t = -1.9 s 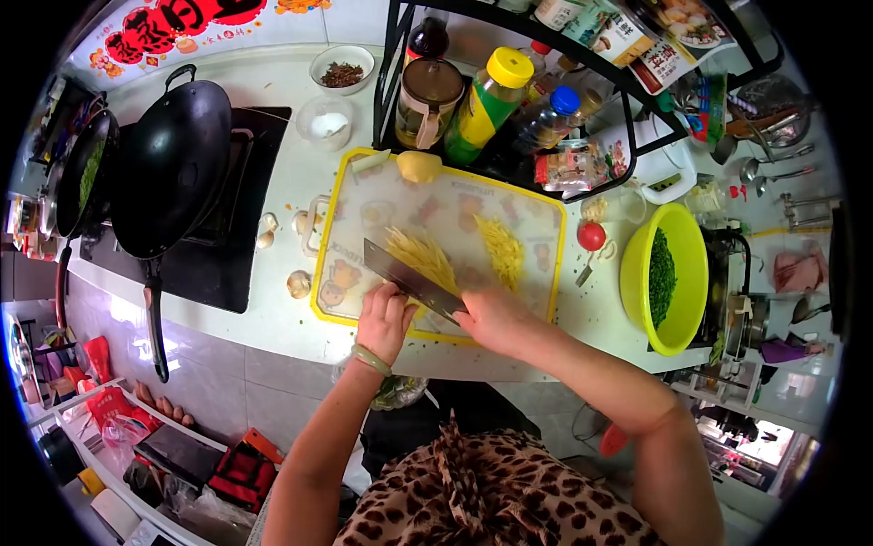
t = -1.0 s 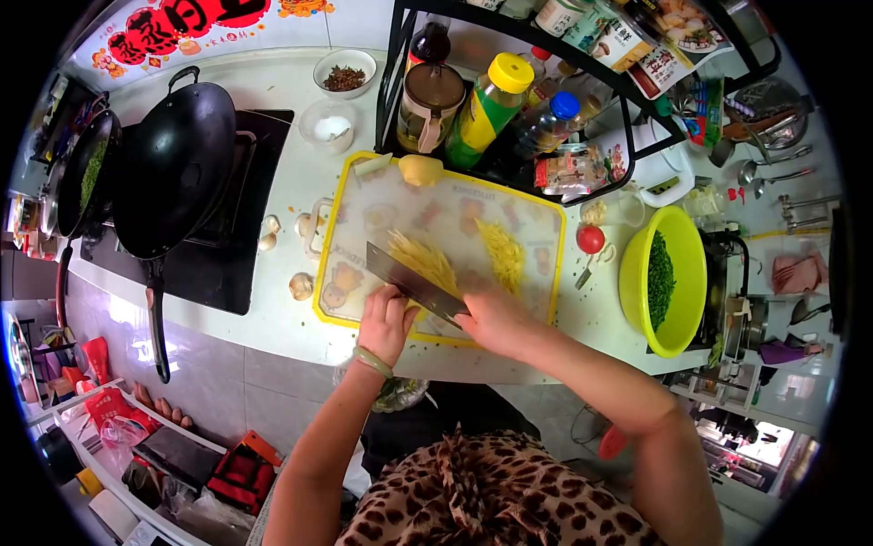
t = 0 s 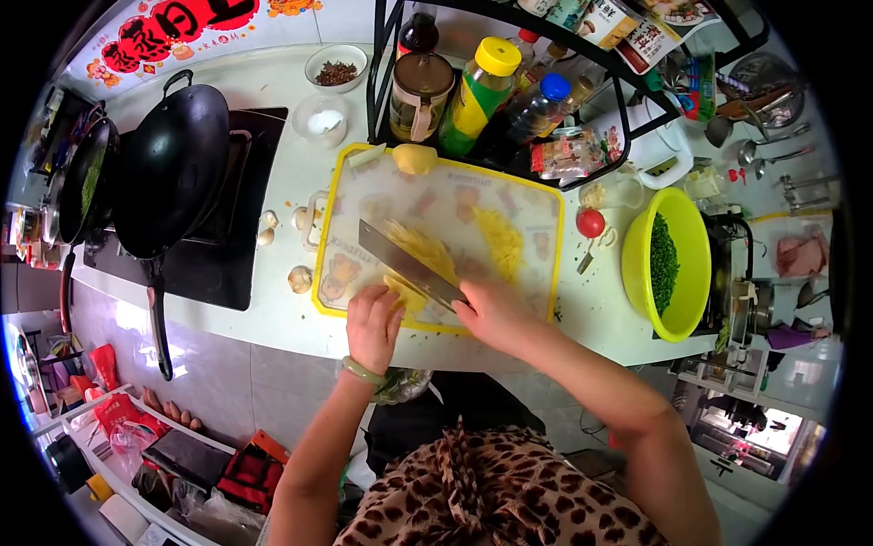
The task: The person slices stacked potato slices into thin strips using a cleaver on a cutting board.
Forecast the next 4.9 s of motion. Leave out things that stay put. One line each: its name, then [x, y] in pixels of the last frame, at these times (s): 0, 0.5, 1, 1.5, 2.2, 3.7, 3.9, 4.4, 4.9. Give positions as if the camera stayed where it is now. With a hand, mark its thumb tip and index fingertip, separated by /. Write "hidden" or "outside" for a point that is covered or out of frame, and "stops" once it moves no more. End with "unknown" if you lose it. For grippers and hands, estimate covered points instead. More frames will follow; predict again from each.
steel cleaver: [408, 265] [410, 274] [407, 272] [386, 251] [391, 272] [404, 274] [397, 272] [391, 262] [401, 276]
right hand: [442, 281]/[456, 278] [447, 288]/[461, 285] [447, 289]/[460, 285] [414, 265]/[429, 266] [429, 287]/[446, 287] [439, 287]/[453, 284] [432, 290]/[447, 287] [425, 278]/[438, 278] [435, 290]/[447, 287]

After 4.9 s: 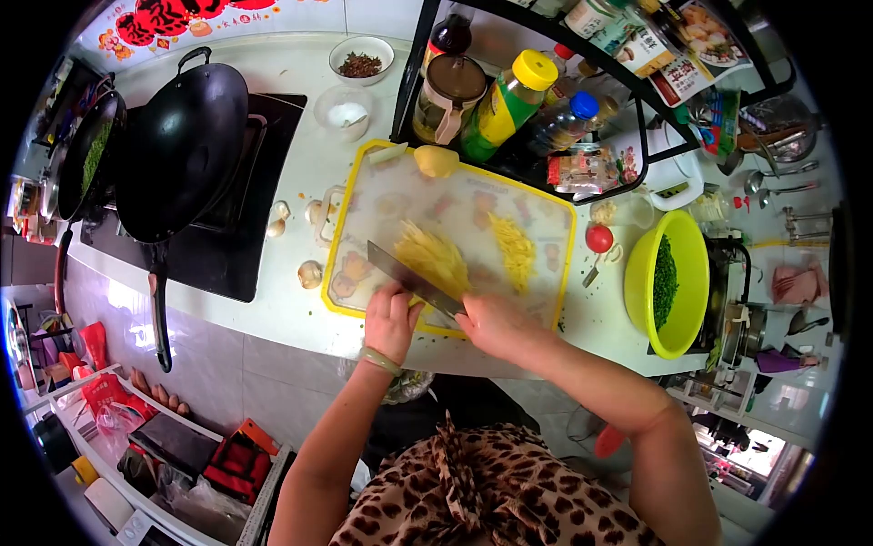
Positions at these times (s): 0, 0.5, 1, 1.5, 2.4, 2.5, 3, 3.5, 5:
steel cleaver: [413, 280] [402, 249] [431, 263] [442, 267] [434, 280] [430, 282] [425, 283] [416, 289] [412, 280]
bunch of potato slices and strips: [428, 261] [429, 266] [422, 277] [425, 278] [430, 272] [430, 270] [432, 268] [429, 269] [430, 261]
left hand: [408, 283]/[397, 273] [401, 288]/[393, 275] [400, 304]/[400, 298] [389, 301]/[389, 289] [398, 283]/[390, 278] [393, 288]/[388, 282] [396, 291]/[394, 279] [390, 291]/[386, 280] [396, 294]/[401, 283]
right hand: [447, 297]/[458, 294] [432, 278]/[448, 278] [459, 290]/[471, 284] [469, 296]/[479, 289] [463, 304]/[477, 305] [462, 304]/[476, 304] [457, 304]/[470, 304] [457, 309]/[469, 306] [448, 298]/[461, 297]

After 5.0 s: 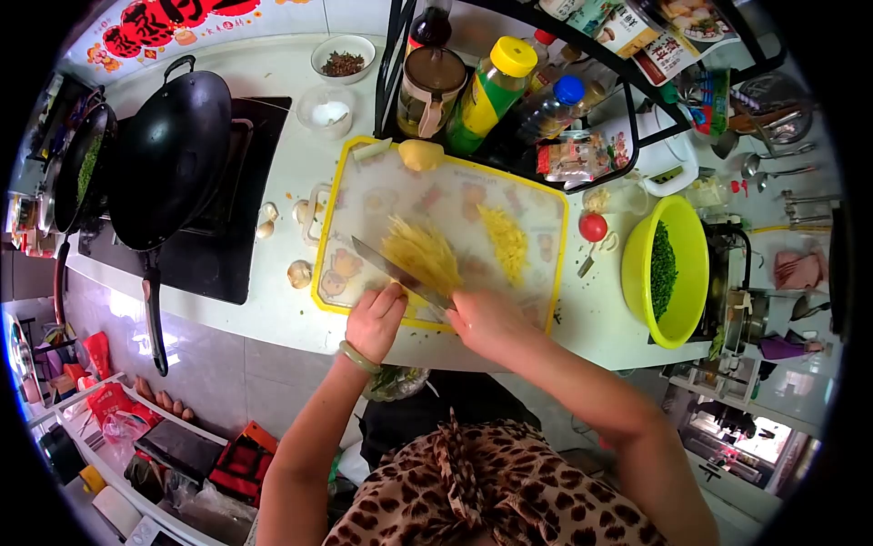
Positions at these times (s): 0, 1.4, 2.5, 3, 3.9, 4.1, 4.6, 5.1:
steel cleaver: [401, 274] [383, 254] [403, 274] [389, 256] [386, 252] [396, 258] [402, 275] [388, 254]
right hand: [437, 291]/[451, 290] [418, 272]/[430, 274] [435, 292]/[451, 292] [422, 278]/[434, 278] [413, 275]/[427, 275] [424, 282]/[440, 282] [434, 291]/[446, 290] [418, 275]/[431, 274]

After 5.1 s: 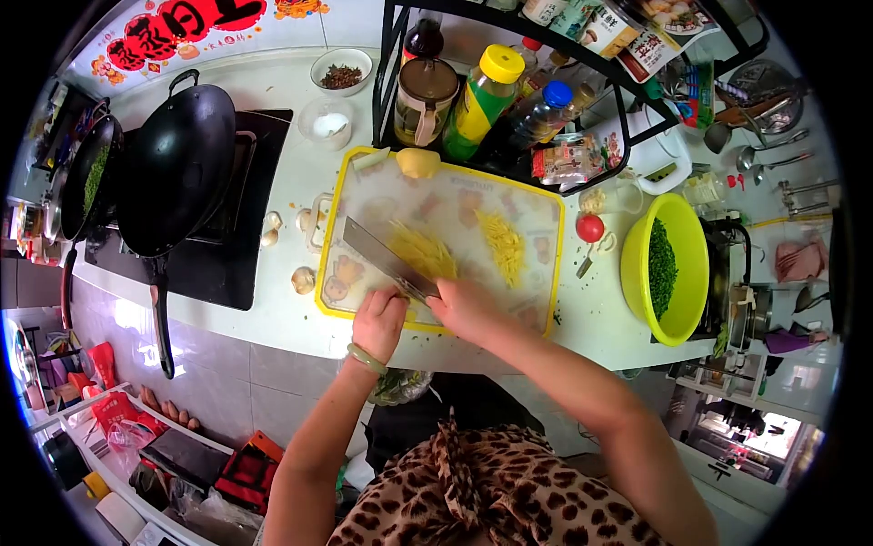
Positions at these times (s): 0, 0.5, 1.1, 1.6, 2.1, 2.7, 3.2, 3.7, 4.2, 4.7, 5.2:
steel cleaver: [389, 258] [387, 272] [391, 273] [386, 251] [416, 251] [398, 281] [391, 284] [385, 273] [383, 282] [383, 282] [378, 275]
bunch of potato slices and strips: [420, 254] [419, 256] [419, 253] [421, 255] [414, 272] [420, 261] stops
right hand: [418, 278]/[431, 277] [422, 291]/[435, 289] [425, 287]/[438, 284] [413, 275]/[426, 275] [437, 280]/[447, 277] [431, 299]/[449, 298] [432, 297]/[442, 295] [420, 290]/[432, 290] [424, 296]/[432, 297] [422, 297]/[434, 293] [413, 289]/[425, 286]

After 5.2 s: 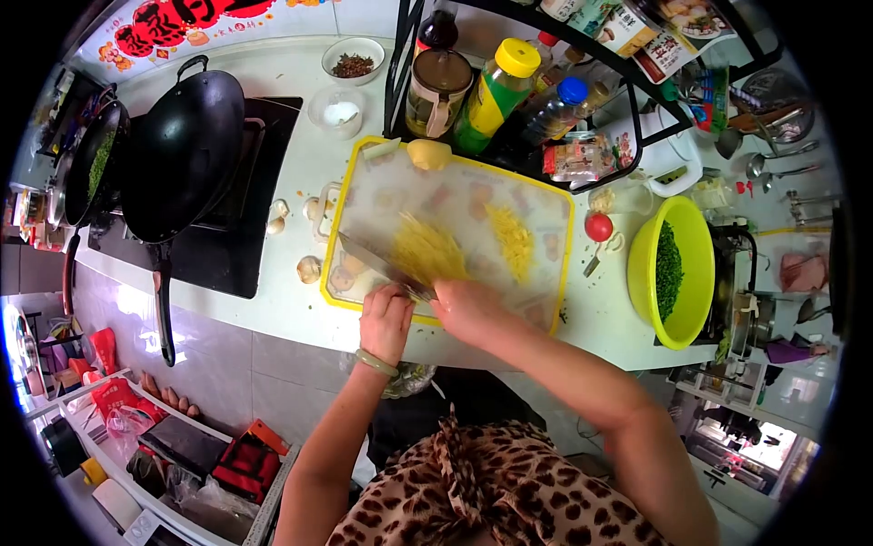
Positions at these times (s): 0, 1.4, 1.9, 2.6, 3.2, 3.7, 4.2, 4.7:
steel cleaver: [385, 266] [388, 269] [418, 303] [430, 324] [430, 331] [424, 329] [423, 327] [429, 334]
bunch of potato slices and strips: [427, 251] [422, 256] [442, 264] [441, 263] [426, 261] [434, 265] [427, 264] [427, 264]
left hand: [398, 284]/[394, 280] [395, 292]/[393, 290] [412, 320]/[421, 295] [426, 285]/[444, 264] [426, 303]/[437, 273] [413, 303]/[425, 282] [389, 302]/[401, 277] [399, 195]/[415, 155]
right hand: [419, 282]/[432, 279] [435, 286]/[443, 285] [473, 303]/[476, 300] [465, 313]/[467, 307] [458, 319]/[462, 312] [461, 326]/[464, 320] [467, 324]/[469, 318] [486, 344]/[486, 334]

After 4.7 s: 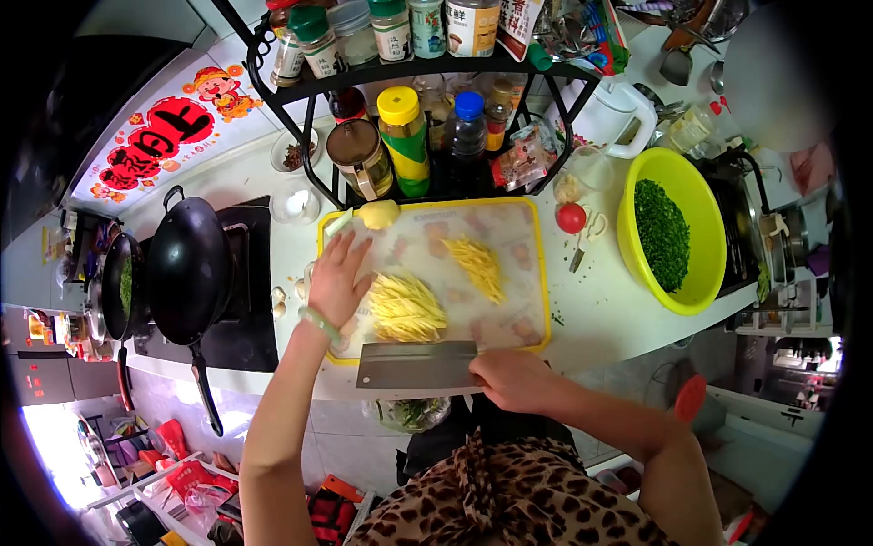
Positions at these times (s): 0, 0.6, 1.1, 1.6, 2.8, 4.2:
steel cleaver: [416, 367] [415, 374] [408, 349] [456, 280] [447, 278] [444, 312]
left hand: [359, 256]/[359, 219] [370, 211]/[369, 180] [352, 222]/[349, 191] [382, 291]/[352, 248] [387, 323]/[419, 277] [403, 303]/[365, 270]
right hand: [472, 365]/[471, 356] [462, 381]/[464, 367] [459, 347]/[461, 334] [487, 309]/[495, 294] [469, 307]/[479, 294] [451, 351]/[461, 341]

